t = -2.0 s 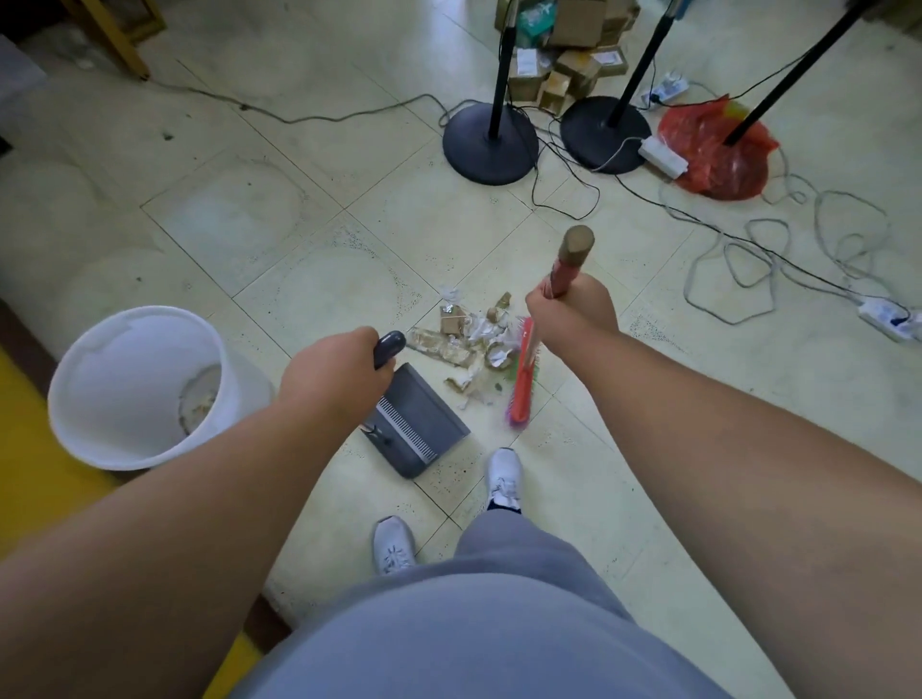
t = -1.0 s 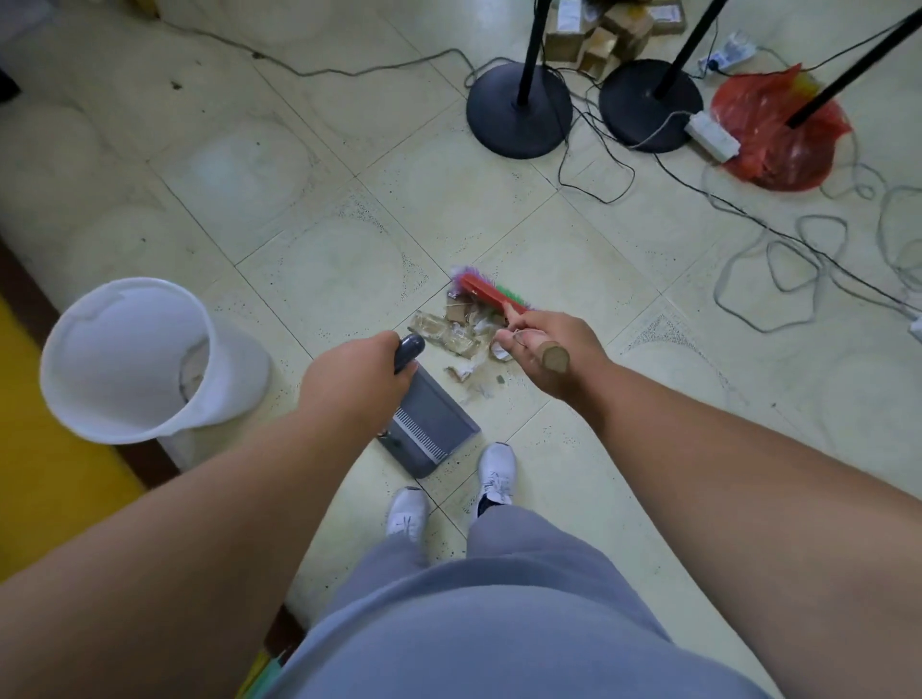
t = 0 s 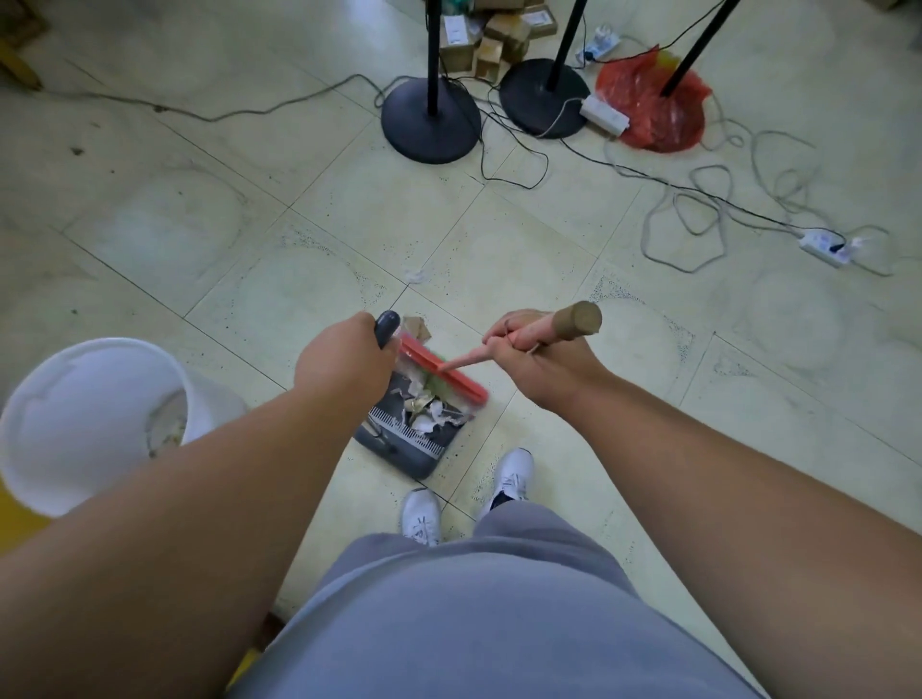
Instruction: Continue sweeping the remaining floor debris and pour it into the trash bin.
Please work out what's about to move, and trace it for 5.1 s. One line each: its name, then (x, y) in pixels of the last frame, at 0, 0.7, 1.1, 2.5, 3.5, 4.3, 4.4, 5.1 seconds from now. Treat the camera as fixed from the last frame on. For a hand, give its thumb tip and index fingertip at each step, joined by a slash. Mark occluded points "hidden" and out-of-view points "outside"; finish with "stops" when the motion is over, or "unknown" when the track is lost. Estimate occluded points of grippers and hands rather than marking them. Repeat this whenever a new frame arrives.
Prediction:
red broom with wooden handle: (455, 363) (411, 332) (412, 393) (383, 373) (434, 311) (428, 340) (437, 329) (358, 414)
gray long-handled dustpan: (409, 428) (382, 437) (375, 453) (360, 469) (372, 465) (362, 483) (359, 485) (350, 490)
pile of paper and cardboard scraps: (426, 404) (404, 399) (399, 416) (386, 428) (391, 421) (387, 423) (387, 424) (379, 441)
left hand: (387, 328)/(367, 350) (350, 355)/(327, 373) (347, 350)/(323, 372) (327, 364)/(308, 380) (329, 388)/(314, 412) (331, 383)/(317, 400) (330, 388)/(316, 404) (330, 372)/(314, 385)
right hand: (501, 346)/(500, 357) (412, 354)/(424, 359) (441, 357)/(444, 372) (429, 303)/(433, 319) (434, 353)/(441, 335) (453, 309)/(450, 318) (451, 298)/(451, 305) (393, 353)/(395, 370)

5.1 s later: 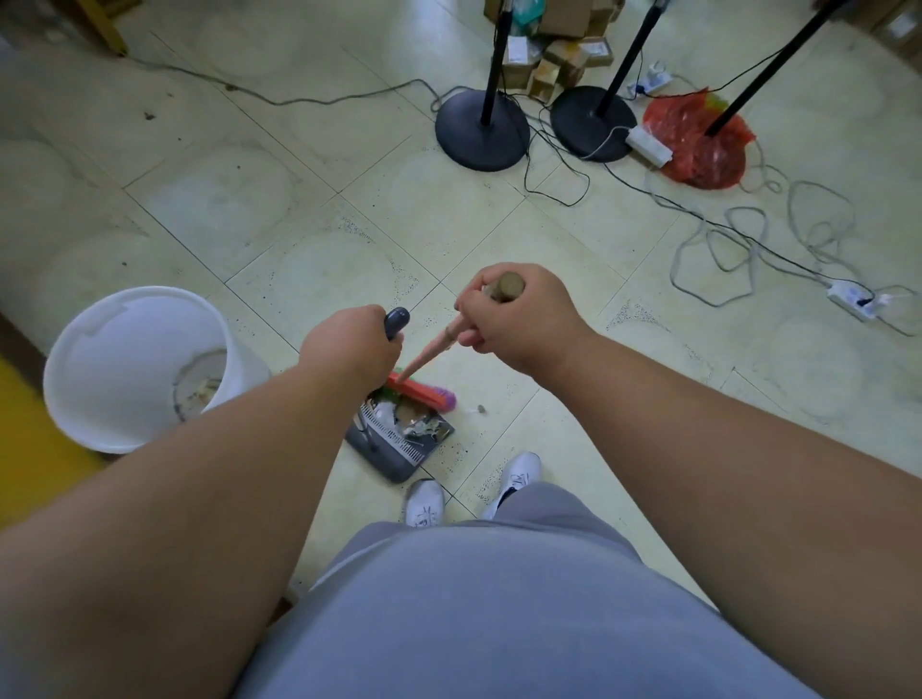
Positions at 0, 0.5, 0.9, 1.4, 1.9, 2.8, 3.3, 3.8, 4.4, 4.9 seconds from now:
red broom with wooden handle: (429, 353) (467, 336) (491, 409) (403, 373) (444, 331) (500, 397) (592, 575) (657, 631) (638, 628) outside
gray long-handled dustpan: (396, 437) (385, 444) (381, 454) (376, 458) (395, 442) (528, 518) (597, 667) outside (623, 695) outside
pile of paper and cardboard scraps: (403, 418) (397, 422) (390, 433) (383, 444) (401, 429) (522, 501) (590, 651) (623, 693) (612, 684) (617, 691)
left hand: (392, 325)/(376, 336) (374, 345)/(359, 358) (376, 357)/(357, 367) (375, 354)/(357, 369) (336, 372)/(334, 388) (425, 508)/(435, 545) (499, 650)/(498, 677) (537, 673)/(533, 696) (539, 644)/(537, 668) (532, 646)/(529, 670)
right hand: (470, 301)/(467, 318) (502, 262)/(513, 282) (477, 325)/(491, 350) (455, 294)/(466, 315) (469, 261)/(480, 277) (504, 367)/(502, 379) (614, 552)/(605, 552) (662, 587)/(652, 598) (605, 600)/(605, 587) (635, 638)/(619, 616)

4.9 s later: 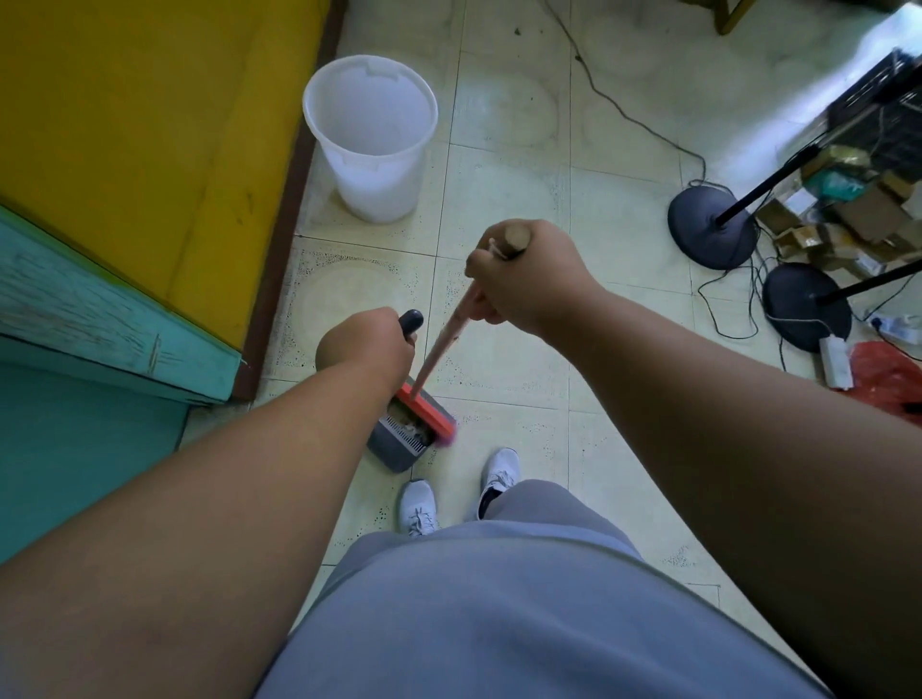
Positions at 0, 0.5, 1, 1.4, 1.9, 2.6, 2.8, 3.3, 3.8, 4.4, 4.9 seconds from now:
red broom with wooden handle: (444, 340) (469, 332) (406, 359) (425, 347) (459, 328) (516, 364) (525, 392) (565, 363) (547, 357) (455, 427) (425, 447)
gray long-handled dustpan: (403, 431) (388, 448) (381, 455) (374, 459) (376, 449) (432, 374) (457, 342) (556, 257) (494, 347) (365, 530) (354, 553)
pile of paper and cardboard scraps: (409, 424) (390, 432) (385, 438) (372, 438) (381, 431) (435, 354) (464, 321) (558, 239) (492, 329) (368, 512) (358, 537)
left hand: (403, 327)/(386, 336) (379, 351)/(365, 358) (368, 356)/(350, 365) (360, 360)/(338, 373) (361, 334)/(336, 344) (398, 246)/(385, 274) (441, 233)/(426, 262) (523, 154)/(505, 179) (451, 266)/(437, 290) (328, 460)/(316, 477) (328, 470)/(316, 482)
right hand: (484, 264)/(485, 276) (481, 275)/(479, 289) (439, 294)/(441, 309) (492, 246)/(497, 261) (497, 225)/(512, 263) (522, 271)/(539, 307) (491, 319)/(506, 345) (523, 293)/(522, 304) (565, 289)/(576, 314) (463, 399)/(466, 408) (443, 420)/(451, 423)

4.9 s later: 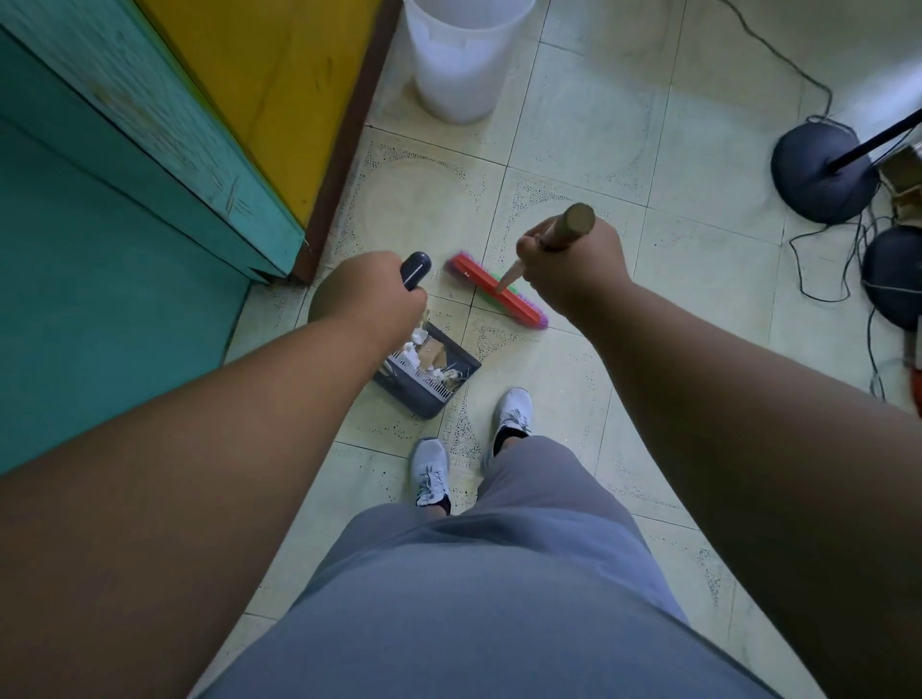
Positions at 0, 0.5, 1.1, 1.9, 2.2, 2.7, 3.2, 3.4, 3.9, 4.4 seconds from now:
red broom with wooden handle: (509, 278) (461, 295) (499, 263) (474, 298) (553, 330) (516, 420) (454, 469) (494, 448) (731, 286) (795, 182)
gray long-handled dustpan: (424, 370) (419, 370) (395, 385) (392, 407) (414, 452) (398, 515) (366, 547) (371, 532) (563, 344) (623, 236)
pile of paper and cardboard scraps: (429, 356) (425, 355) (399, 370) (397, 388) (417, 431) (404, 495) (363, 520) (376, 508) (570, 319) (630, 214)
left hand: (408, 284)/(395, 293) (417, 260)/(400, 263) (390, 294)/(374, 302) (374, 320)/(360, 326) (388, 364)/(369, 381) (378, 421)/(364, 441) (357, 423)/(337, 437) (349, 375)/(327, 393) (574, 179)/(550, 198) (621, 23)/(587, 55)
right hand: (537, 243)/(538, 260) (493, 251)/(497, 269) (549, 225)/(551, 241) (544, 261)/(531, 267) (595, 299)/(586, 309) (550, 391)/(543, 400) (526, 422)/(528, 443) (579, 393)/(575, 415) (837, 225)/(800, 268) outside/(920, 137)

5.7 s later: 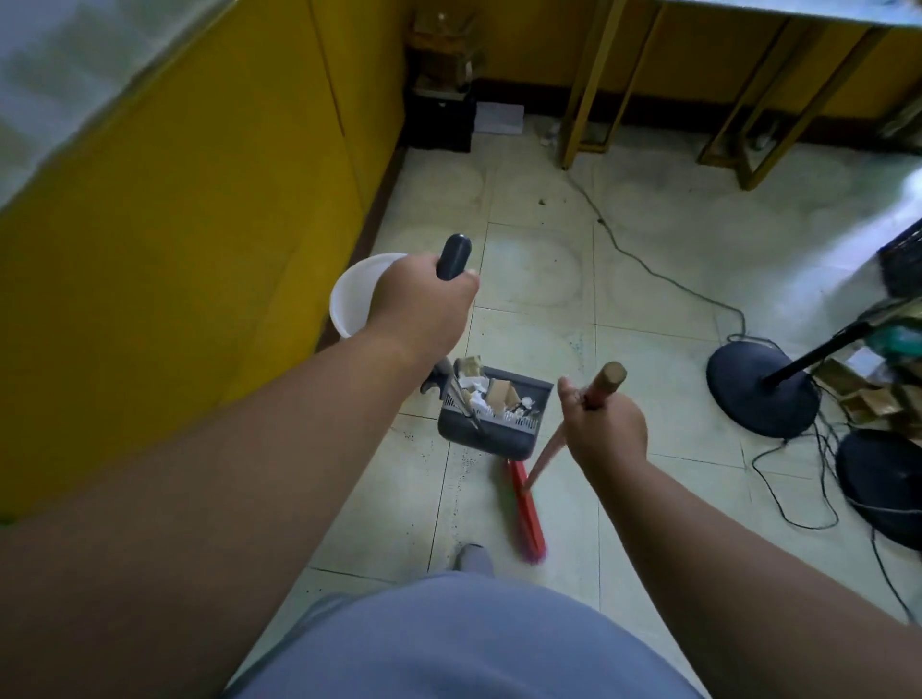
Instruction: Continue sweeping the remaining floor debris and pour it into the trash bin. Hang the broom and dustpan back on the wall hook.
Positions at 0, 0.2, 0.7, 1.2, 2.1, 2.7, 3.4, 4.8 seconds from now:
red broom with wooden handle: (546, 457) (527, 461) (463, 446) (378, 393) (390, 338) (381, 339) (381, 353) (380, 350)
gray long-handled dustpan: (490, 414) (507, 357) (455, 313) (351, 249) (340, 195) (327, 214) (312, 236) (310, 246)
pile of paper and cardboard scraps: (493, 395) (510, 343) (428, 287) (268, 221) (285, 181) (282, 206) (256, 220) hidden
left hand: (471, 263)/(466, 280) (479, 224)/(472, 244) (341, 175)/(348, 206) (135, 186)/(147, 205) (110, 218)/(117, 233) (180, 265)/(116, 249) (221, 320)/(204, 341) (243, 344)/(237, 372)
right hand: (565, 375)/(571, 421) (517, 375)/(520, 387) (424, 336)/(439, 324) (350, 308)/(348, 303) (322, 273)/(330, 271) (328, 284)/(327, 287) (330, 302)/(330, 302) (327, 303)/(325, 305)

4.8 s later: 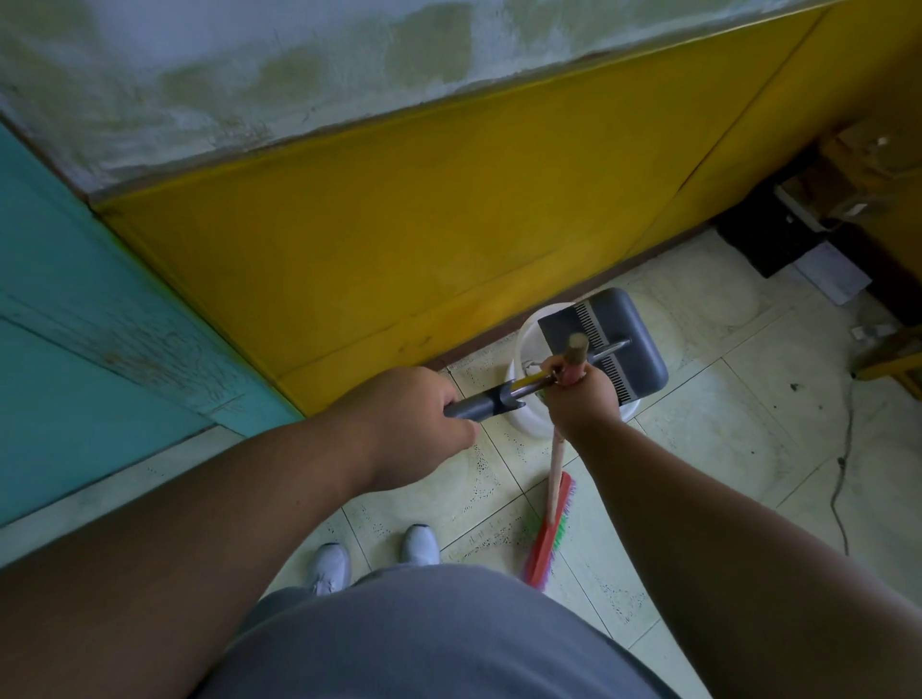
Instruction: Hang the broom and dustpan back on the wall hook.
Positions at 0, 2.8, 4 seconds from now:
red broom with wooden handle: (556, 468) outside (412, 483)
gray long-handled dustpan: (602, 349) outside (400, 588)
left hand: (474, 420)/(444, 430) outside (390, 468)/(374, 488)
right hand: (552, 380)/(549, 380) (529, 616)/(530, 632) (394, 445)/(419, 446)

